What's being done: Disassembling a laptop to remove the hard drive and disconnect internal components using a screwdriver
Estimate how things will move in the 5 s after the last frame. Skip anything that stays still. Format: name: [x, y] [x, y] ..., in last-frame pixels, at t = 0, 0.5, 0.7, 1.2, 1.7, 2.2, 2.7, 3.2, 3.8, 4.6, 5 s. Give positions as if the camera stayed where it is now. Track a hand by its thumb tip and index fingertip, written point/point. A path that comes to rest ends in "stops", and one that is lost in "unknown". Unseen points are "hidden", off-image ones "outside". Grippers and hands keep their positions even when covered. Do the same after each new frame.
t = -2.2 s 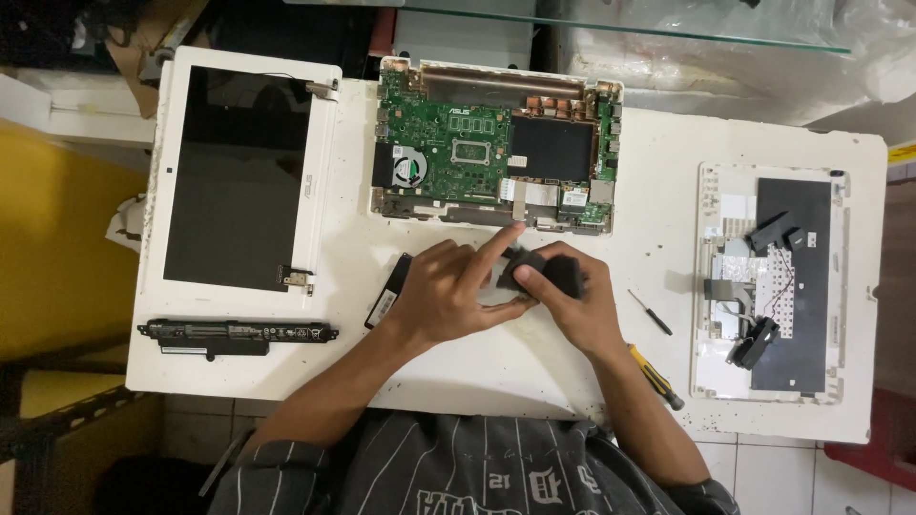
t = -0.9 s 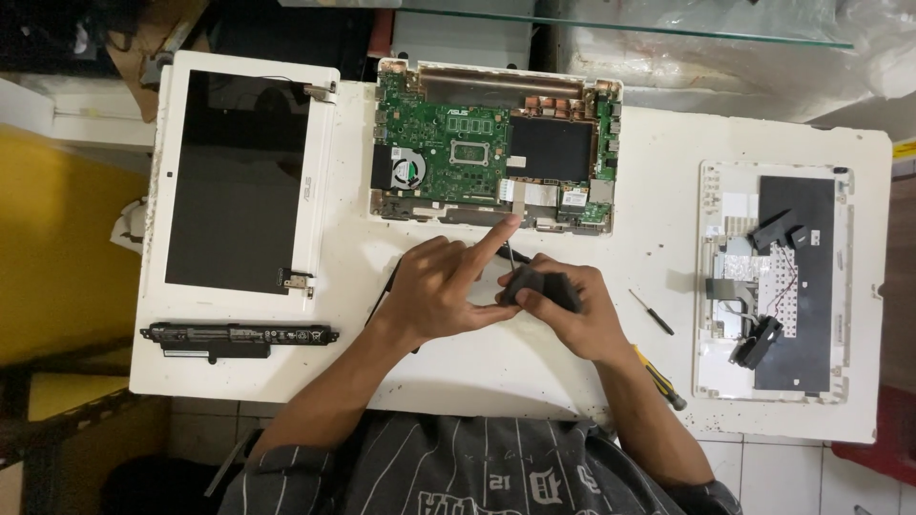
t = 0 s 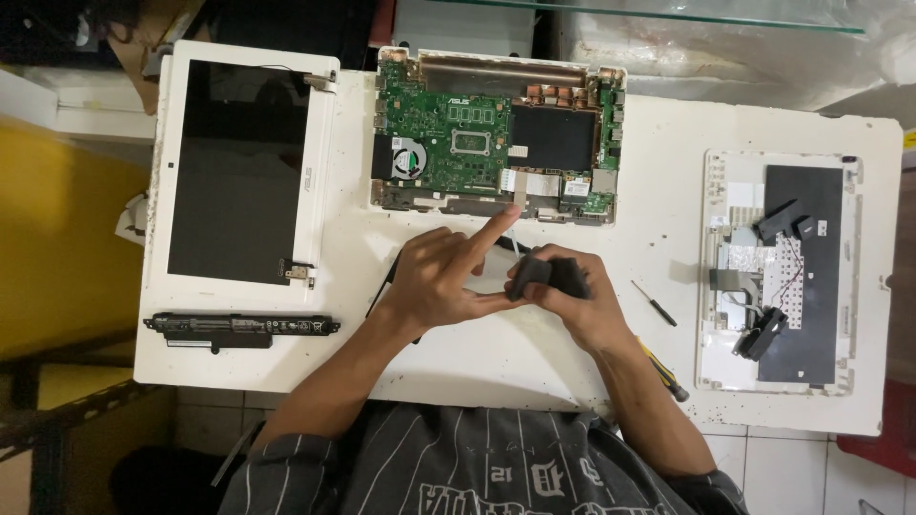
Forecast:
black sandpaper piece: [551, 276] [550, 269] [549, 264] [574, 258] [577, 246] [584, 239] [574, 248] [571, 249] [561, 257] [535, 265] [529, 256]
thin metal bracket: [517, 250] [526, 282] [529, 294] [538, 302] [533, 285] [528, 262] [517, 266] [524, 264] [516, 269] [477, 189] [482, 189]
left hand: [534, 290]/[513, 211] [538, 309]/[524, 223] [541, 321]/[535, 234] [538, 336]/[541, 249] [529, 306]/[517, 305] [512, 278]/[501, 290] [508, 273]/[494, 293] [522, 274]/[500, 278] [526, 276]/[504, 282] [471, 206]/[459, 218] [480, 203]/[464, 219]
right hand: [516, 285]/[525, 285] [513, 269]/[527, 300] [514, 254]/[525, 297] [551, 266]/[541, 272] [555, 246]/[542, 252] [574, 227]/[543, 240] [561, 241]/[540, 233] [552, 244]/[542, 241] [544, 253]/[549, 221] [531, 248]/[514, 226] [533, 254]/[514, 224]

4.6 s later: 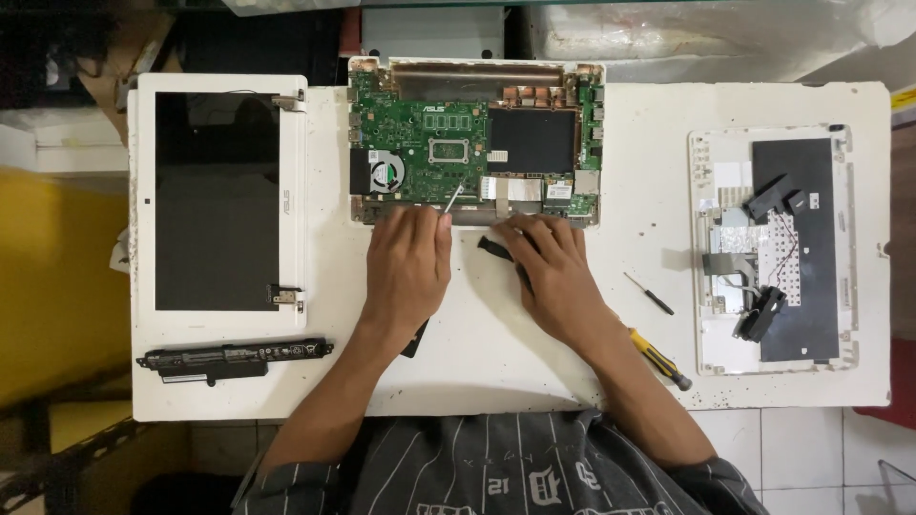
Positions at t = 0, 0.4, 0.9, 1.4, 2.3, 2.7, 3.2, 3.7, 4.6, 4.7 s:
black sandpaper piece: [521, 272] [513, 267] [511, 282] hidden hidden [504, 284] [518, 336] [521, 313] stops
thin metal bracket: [452, 202] [459, 200] [476, 198] [480, 205] [479, 210] [463, 207] [511, 248] [520, 279] [508, 276] [509, 277]
yellow and black screwdriver: [651, 353] [651, 353] [651, 353] [651, 353] [651, 353] [651, 353] [651, 353] [651, 353] [705, 155] [672, 123]
laptop base with green motherboard: [477, 143] [476, 144] [477, 155] [480, 169] [480, 175] stops
left hand: [447, 221]/[438, 232] [458, 216]/[444, 232] [472, 214]/[454, 236] [479, 218]/[459, 233] [475, 221]/[460, 236] [454, 235]/[466, 250] [523, 319]/[496, 289] [508, 332]/[489, 309] [518, 337]/[489, 307] [517, 321]/[489, 303]
right hand: [516, 254]/[496, 234] [519, 260]/[496, 232] [517, 266]/[497, 240] [520, 262]/[498, 252] [498, 260]/[499, 247] [499, 328]/[506, 238] [493, 371]/[509, 299] [644, 367]/[673, 340] [776, 136]/[761, 131] [721, 94]/[713, 92]

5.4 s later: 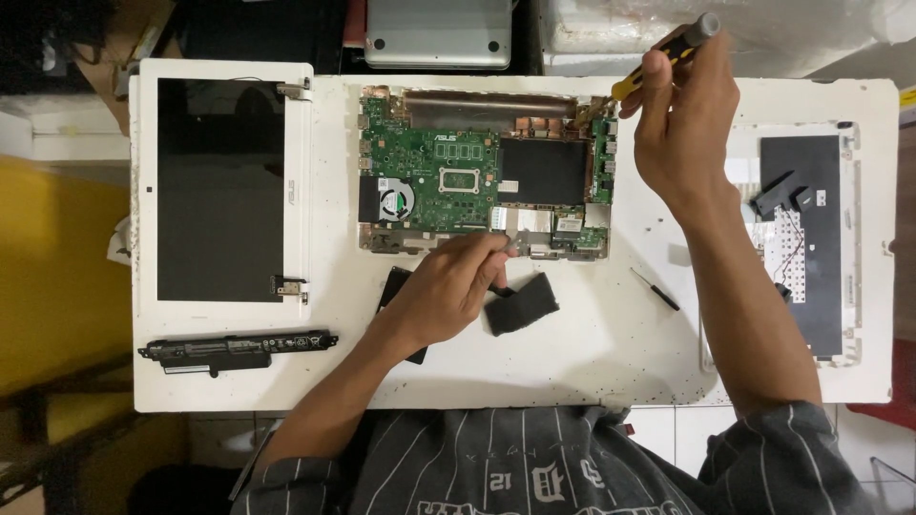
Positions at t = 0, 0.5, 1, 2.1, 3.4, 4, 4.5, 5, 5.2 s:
thin metal bracket: [512, 246] [477, 247] [470, 237] [463, 236] [520, 196] hidden hidden hidden hidden
yellow and black screwdriver: [647, 72] [687, 73] [715, 86] [663, 89] [719, 161] [685, 170] [679, 177] [673, 178] [685, 172]
left hand: [498, 264]/[507, 259] [486, 256]/[492, 254] [508, 235]/[506, 219] [501, 233]/[501, 220] [589, 204]/[596, 172] [620, 201]/[650, 183] [601, 201]/[633, 175] [595, 207]/[610, 160] [581, 198]/[588, 157]
right hand: [654, 54]/[660, 62] [737, 44]/[726, 43] [792, 61]/[765, 59] [684, 81]/[679, 71] [816, 149]/[775, 139] [771, 166]/[726, 146] [756, 175]/[714, 155] [760, 177]/[723, 157] [778, 176]/[749, 152]

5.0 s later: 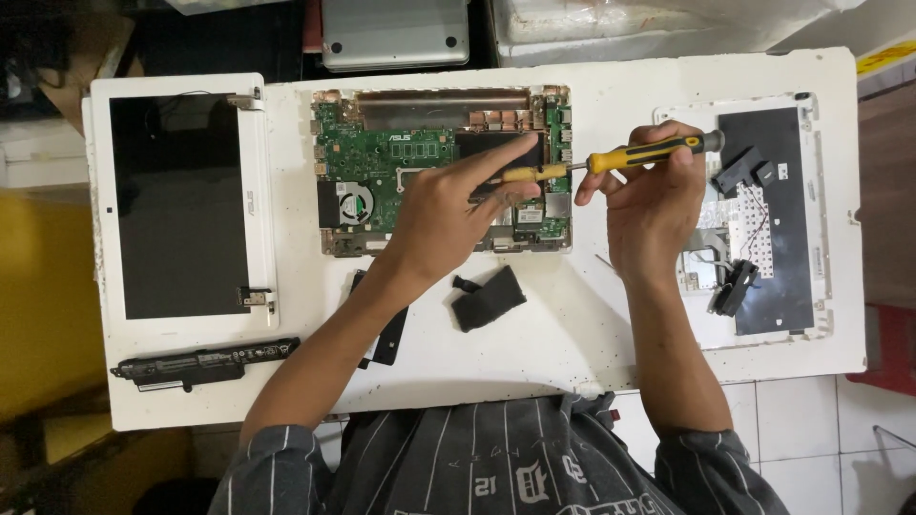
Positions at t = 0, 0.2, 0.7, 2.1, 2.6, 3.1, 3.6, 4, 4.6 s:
thin metal bracket: hidden hidden hidden [427, 195] [496, 216] [469, 229] [482, 240] [486, 239] [493, 246]
yellow and black screwdriver: [610, 160] [618, 154] [592, 110] [636, 157] [631, 165] [717, 128] [647, 126] [629, 118] [630, 113]
left hand: [525, 194]/[534, 147] [510, 186]/[513, 145] [464, 189]/[465, 163] [487, 176]/[485, 155] [543, 194]/[540, 164] [507, 227]/[506, 207] [496, 238]/[494, 235] [497, 237]/[490, 235] [501, 255]/[493, 248]
right hand: [685, 153]/[652, 136] [700, 150]/[673, 129] [632, 104]/[623, 97] [706, 154]/[687, 142] [699, 160]/[676, 146] [745, 156]/[769, 157] [641, 171]/[653, 170] [613, 175]/[620, 150] [625, 162]/[636, 133]

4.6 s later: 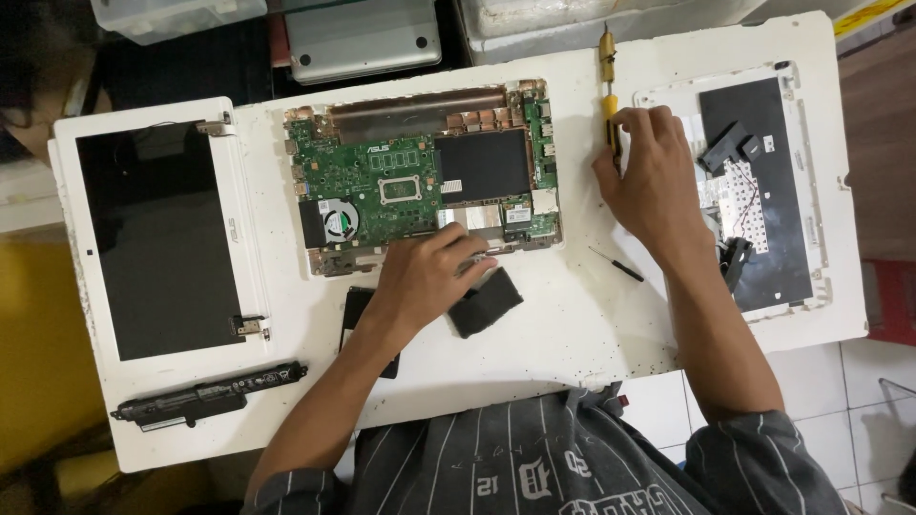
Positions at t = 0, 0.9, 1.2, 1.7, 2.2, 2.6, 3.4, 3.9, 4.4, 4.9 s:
black sandpaper piece: [487, 303] [468, 321] [456, 330] [533, 222] [510, 236] [508, 245] [522, 264] [523, 285] [509, 293] [527, 311]
thin metal bracket: [484, 253] [443, 236] [435, 223] [428, 225] [473, 266] [483, 275] [493, 297] [483, 287] [477, 287] [497, 295]
left hand: [492, 261]/[484, 255] [455, 247]/[465, 219] [430, 244]/[463, 213] [425, 237]/[455, 226] [496, 275]/[492, 231] [497, 301]/[486, 224] [502, 343]/[496, 235] [497, 338]/[481, 240] [492, 335]/[475, 242] [512, 351]/[496, 248]
right hand: [610, 154]/[618, 123] [479, 341]/[469, 318] [458, 338]/[458, 336] [530, 214]/[533, 196] [506, 231]/[508, 222] [490, 244]/[498, 243] [499, 250]/[497, 260] [494, 285]/[502, 287] [487, 296]/[495, 298] [493, 307]/[500, 309]

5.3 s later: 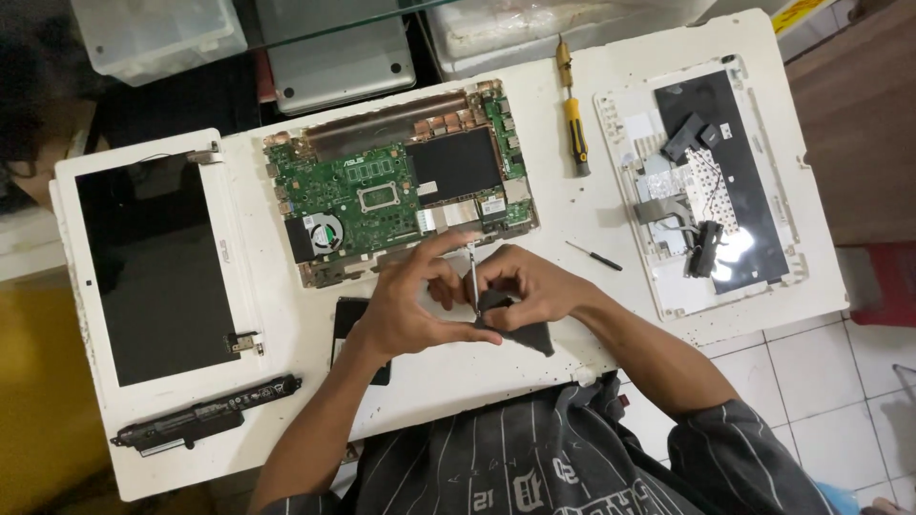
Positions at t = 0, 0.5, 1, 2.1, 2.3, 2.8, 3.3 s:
black sandpaper piece: [520, 323] [511, 321] [504, 306] [501, 268] stops
right hand: [477, 321]/[492, 317] [478, 317]/[490, 315] [472, 295]/[480, 296] [479, 243]/[492, 255] [479, 249]/[492, 256] [483, 244]/[492, 254] [486, 243]/[494, 253]

